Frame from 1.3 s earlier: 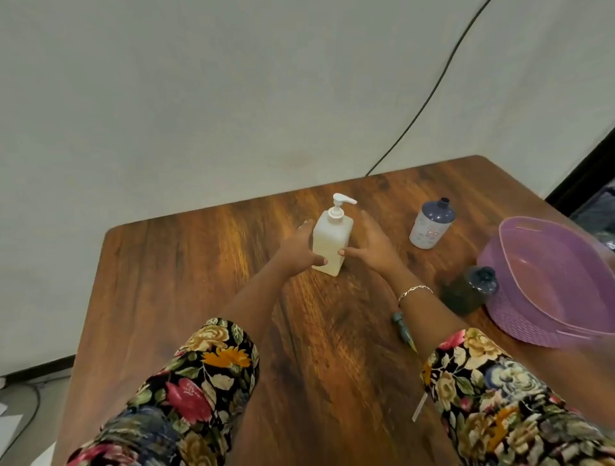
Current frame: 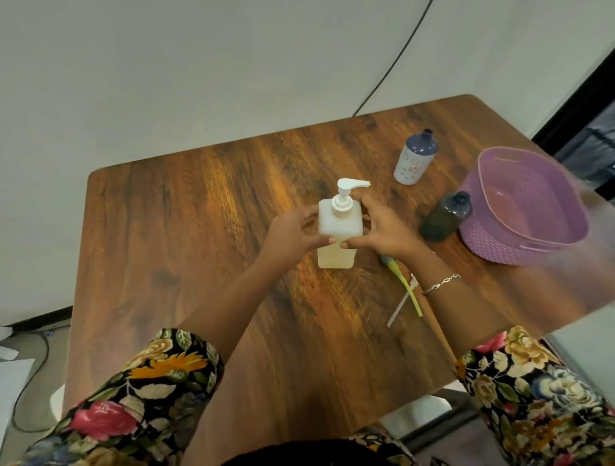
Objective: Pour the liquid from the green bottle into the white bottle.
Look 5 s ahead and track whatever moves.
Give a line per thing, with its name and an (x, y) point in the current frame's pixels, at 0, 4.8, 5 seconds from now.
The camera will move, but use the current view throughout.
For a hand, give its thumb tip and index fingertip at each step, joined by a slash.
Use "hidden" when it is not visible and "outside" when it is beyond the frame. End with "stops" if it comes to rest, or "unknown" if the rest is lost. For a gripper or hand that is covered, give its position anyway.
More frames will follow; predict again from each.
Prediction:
white pump bottle: (339, 231) (410, 310) (410, 310)
dark green bottle: (445, 217) (449, 208) (460, 215)
left hand: (334, 239)/(321, 206) (456, 209)/(460, 211) (515, 213)/(500, 222)
right hand: (339, 243)/(343, 197) (444, 227)/(471, 191) (458, 238)/(481, 195)

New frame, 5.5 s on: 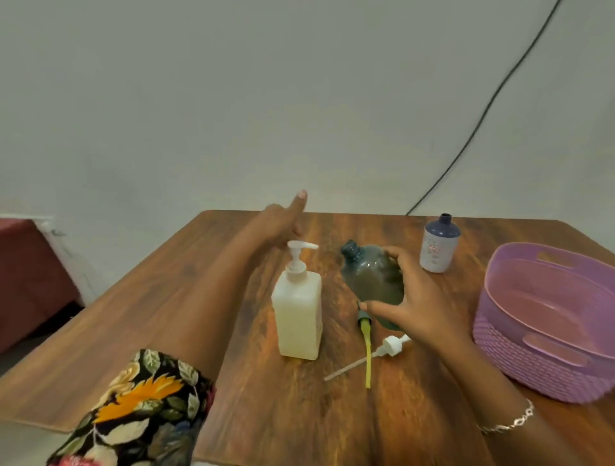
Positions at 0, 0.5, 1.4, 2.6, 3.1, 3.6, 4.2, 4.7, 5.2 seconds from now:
dark green bottle: (373, 278) (346, 269) (340, 269) (342, 261) (342, 263) stops
left hand: (307, 192)/(305, 238) (305, 208)/(298, 261) (301, 238)/(290, 249) (306, 219)/(287, 247) (309, 215)/(288, 251) (302, 222)/(288, 249) (293, 255)/(298, 271) (310, 238)/(299, 254) (311, 237)/(301, 267)
right hand: (359, 303)/(374, 249) (337, 295)/(342, 242) (333, 292)/(335, 238) (335, 283)/(340, 229) (334, 287)/(339, 230) (332, 295)/(339, 240) (333, 295)/(339, 239) (331, 291)/(339, 234) (336, 294)/(339, 238)

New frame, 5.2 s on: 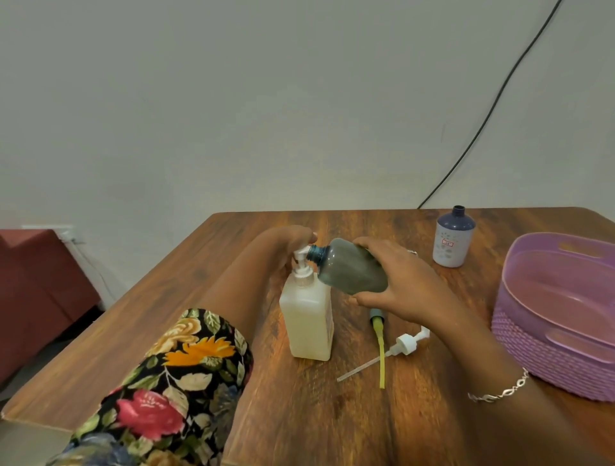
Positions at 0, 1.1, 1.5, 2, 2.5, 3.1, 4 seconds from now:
left hand: (319, 237)/(309, 267) (302, 238)/(297, 272) (308, 222)/(288, 262) (324, 215)/(292, 250) (314, 219)/(296, 247) (304, 257)/(307, 269) (310, 247)/(309, 261)

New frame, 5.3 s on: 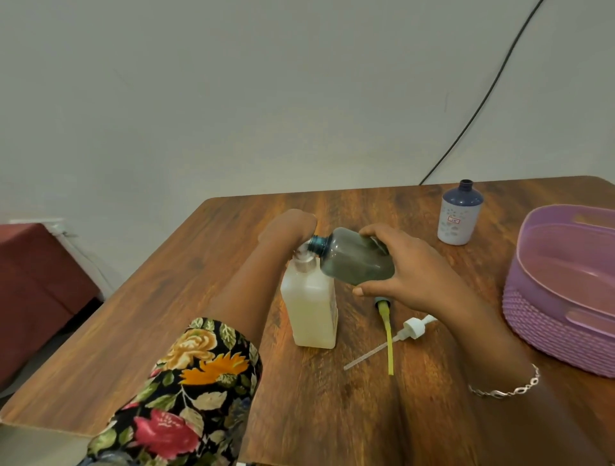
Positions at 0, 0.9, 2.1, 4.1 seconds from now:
left hand: (307, 221)/(308, 245) (321, 219)/(312, 237) (314, 224)/(308, 251) (307, 222)/(301, 236)
right hand: (347, 287)/(352, 229) (352, 276)/(356, 218) (346, 281)/(354, 222) (351, 279)/(356, 215)

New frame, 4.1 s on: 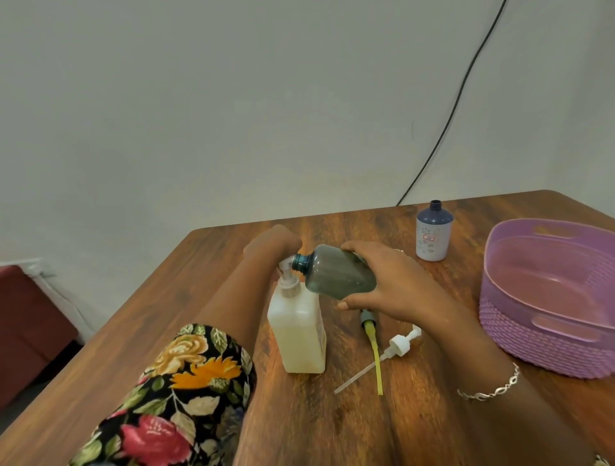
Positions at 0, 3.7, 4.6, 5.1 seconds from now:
dark green bottle: (337, 272) (337, 283) stops
right hand: (332, 301)/(333, 240) (335, 310)/(339, 254) stops

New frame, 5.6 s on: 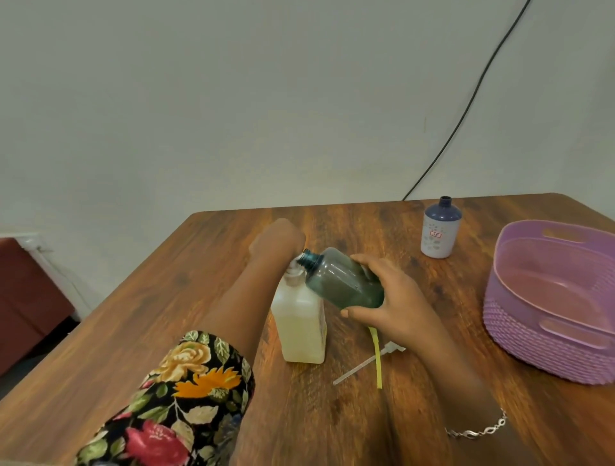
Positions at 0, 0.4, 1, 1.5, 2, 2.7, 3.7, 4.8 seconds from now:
dark green bottle: (342, 280) (345, 270) (346, 272) (346, 267) stops
left hand: (290, 235)/(291, 249) (291, 231)/(292, 241) (288, 236)/(292, 249) (298, 229)/(299, 238) (295, 221)/(293, 241) (296, 219)/(293, 242) (298, 218)/(293, 231) (295, 219)/(294, 238)
right hand: (340, 307)/(345, 251) (344, 296)/(346, 238) (345, 297)/(346, 238) (346, 294)/(348, 235) (345, 293)/(347, 235) stops

